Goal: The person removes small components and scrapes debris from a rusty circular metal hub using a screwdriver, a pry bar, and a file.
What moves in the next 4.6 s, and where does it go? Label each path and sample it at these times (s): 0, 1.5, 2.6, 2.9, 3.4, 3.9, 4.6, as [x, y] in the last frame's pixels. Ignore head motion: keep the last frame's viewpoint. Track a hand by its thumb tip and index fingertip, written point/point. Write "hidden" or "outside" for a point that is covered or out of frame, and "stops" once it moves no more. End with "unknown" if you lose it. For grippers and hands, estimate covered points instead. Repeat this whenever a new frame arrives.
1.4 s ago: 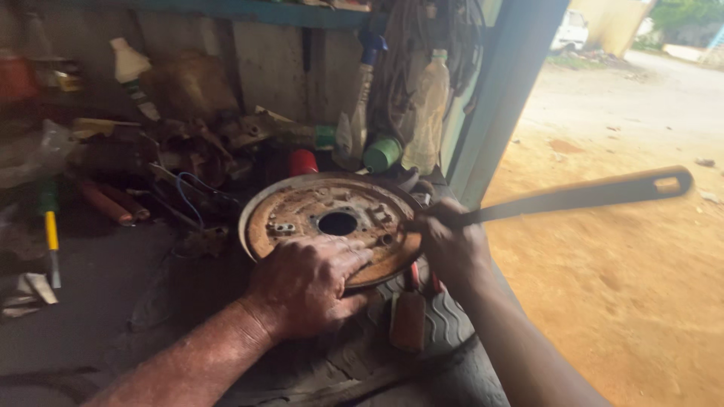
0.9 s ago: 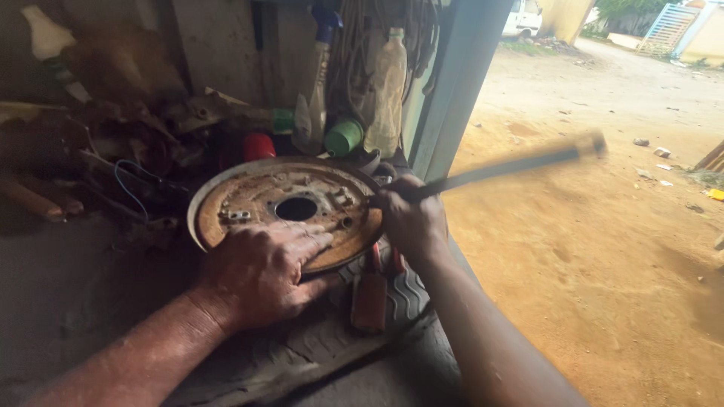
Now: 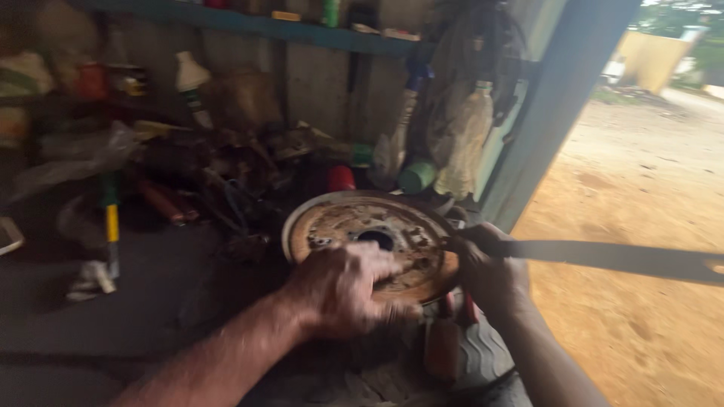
long flat metal scraper blade: [588, 254] [537, 214] [468, 158] [461, 158] [394, 183] [342, 205] [352, 185]
left hand: [409, 309]/[397, 268] [324, 230]/[316, 221] [322, 224]/[319, 221] [324, 224]/[322, 221] [322, 225]/[321, 220] [323, 222]/[320, 219] [325, 225]/[323, 227]
right hand: [455, 243]/[448, 240] [456, 242]/[446, 241] [458, 174]/[438, 184] [461, 174]/[437, 199] [411, 205]/[416, 240] [388, 224]/[385, 240] [380, 216]/[376, 226]

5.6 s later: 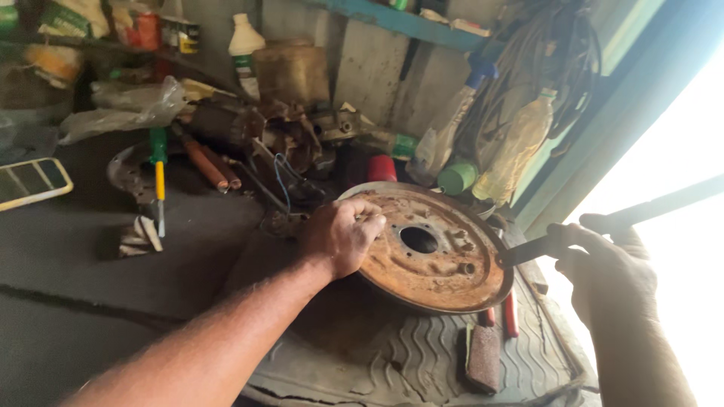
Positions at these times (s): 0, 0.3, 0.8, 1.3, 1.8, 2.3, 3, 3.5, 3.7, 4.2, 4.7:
long flat metal scraper blade: [622, 218] [574, 200] [602, 217] [569, 209] [572, 208] [571, 219] [573, 217] [564, 210] [588, 214] [543, 200] [564, 202]
right hand: [574, 230]/[587, 215] [541, 226]/[545, 211] [550, 235]/[556, 219] [521, 234]/[527, 225] [532, 230]/[541, 215] [535, 230]/[546, 216] [522, 233]/[530, 217] [527, 223]/[538, 214] [532, 225]/[543, 212] [517, 224]/[524, 207] [529, 227]/[531, 209]

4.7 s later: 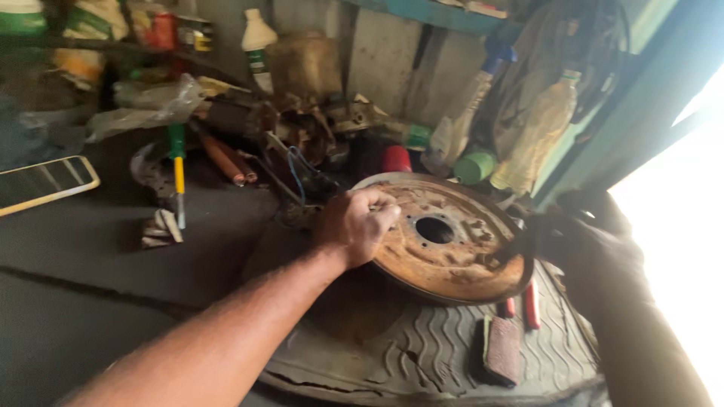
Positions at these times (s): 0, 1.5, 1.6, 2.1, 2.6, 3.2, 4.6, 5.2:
long flat metal scraper blade: [588, 190] [595, 188] [616, 182] [594, 190] [557, 185] [585, 188] [577, 265] [498, 285]
left hand: [394, 209]/[390, 208] [392, 210]/[388, 205] [395, 209]/[390, 206] [394, 209]/[389, 206] [396, 208]/[393, 208] [394, 204]/[390, 202] [433, 199]/[426, 217] [400, 204]/[391, 203]
right hand: [551, 217]/[552, 199] [549, 211]/[547, 201] [587, 202]/[599, 183] [554, 208]/[559, 196] [521, 216]/[531, 203] [533, 201]/[541, 192] [447, 243]/[444, 206] [497, 283]/[485, 283]

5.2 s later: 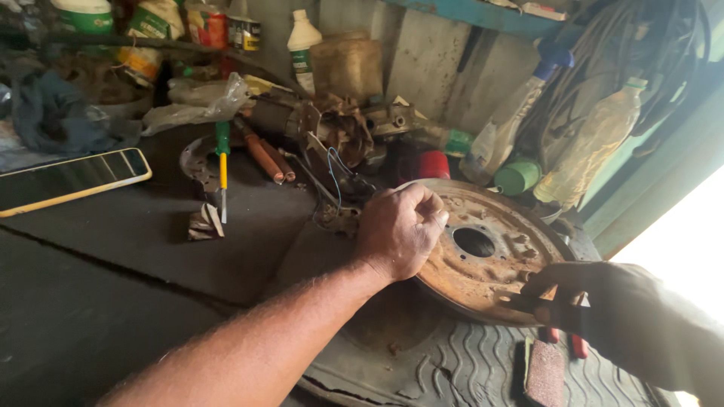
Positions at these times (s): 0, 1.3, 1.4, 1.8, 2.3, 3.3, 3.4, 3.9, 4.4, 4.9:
long flat metal scraper blade: [543, 305] [517, 313] [697, 328] [704, 328] [680, 328] [626, 298] [626, 301] [599, 295] [622, 307] [613, 305]
left hand: [443, 213]/[433, 211] [436, 213]/[431, 215] [442, 213]/[436, 213] [440, 212]/[435, 214] [441, 208]/[432, 211] [439, 199]/[429, 205] [436, 197]/[429, 202] [403, 174]/[407, 183] [411, 167]/[420, 179] [409, 174]/[414, 182]
right hand: [542, 303]/[528, 302] [541, 309]/[524, 306] [542, 303]/[528, 302] [537, 310]/[513, 286] [523, 311]/[496, 295] [473, 289]/[462, 283] [464, 282]/[472, 283] [450, 273]/[452, 273] [464, 273]/[467, 277] [454, 268]/[460, 266]

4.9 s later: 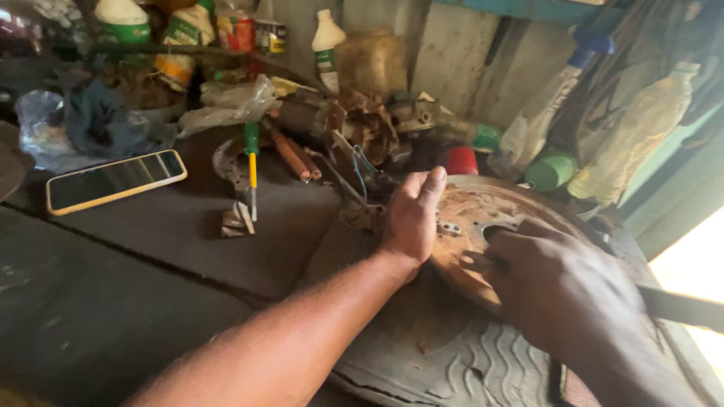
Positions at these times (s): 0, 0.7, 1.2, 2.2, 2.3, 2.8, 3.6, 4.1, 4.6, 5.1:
rusty circular metal hub plate: [506, 244] [497, 246] [488, 256] [501, 247] [518, 243] [518, 247] [487, 245] [493, 246] stops
long flat metal scraper blade: [656, 304] [659, 287] [639, 299] [697, 299] [715, 302] [646, 297] [697, 343] [667, 327] [614, 309] [622, 315]
left hand: [431, 177]/[436, 184] [426, 172]/[437, 191] [445, 195]/[442, 196] [468, 192]/[469, 213] [466, 191]/[468, 204] [475, 192]/[482, 199] [450, 185]/[451, 202] [456, 187]/[455, 203] stops
right hand: [482, 270]/[487, 267] [485, 276]/[488, 280] [472, 276]/[476, 272] [488, 275]/[485, 271] [500, 274]/[495, 266] [484, 272]/[495, 262] [503, 245]/[501, 222] [500, 289]/[492, 276] [438, 266]/[466, 268] [436, 264]/[470, 262]

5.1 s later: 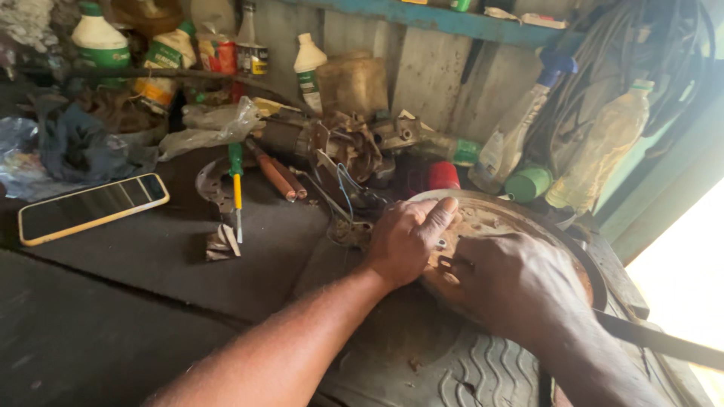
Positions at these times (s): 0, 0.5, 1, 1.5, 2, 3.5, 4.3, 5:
long flat metal scraper blade: [620, 328] [641, 335] [665, 364] [635, 354] [631, 362] [628, 358] [495, 265] [503, 298]
left hand: [452, 203]/[455, 217] [449, 201]/[451, 211] [448, 203]/[451, 211] [449, 203]/[453, 210] [447, 202]/[449, 212] [447, 203]/[453, 206] [394, 229]/[399, 209] [420, 204]/[420, 200]
right hand: [435, 279]/[468, 276] [473, 283]/[477, 288] [486, 280]/[481, 268] [470, 286]/[471, 273] [455, 287]/[460, 271] [453, 286]/[459, 276] [515, 283]/[497, 250] [491, 322]/[475, 295]

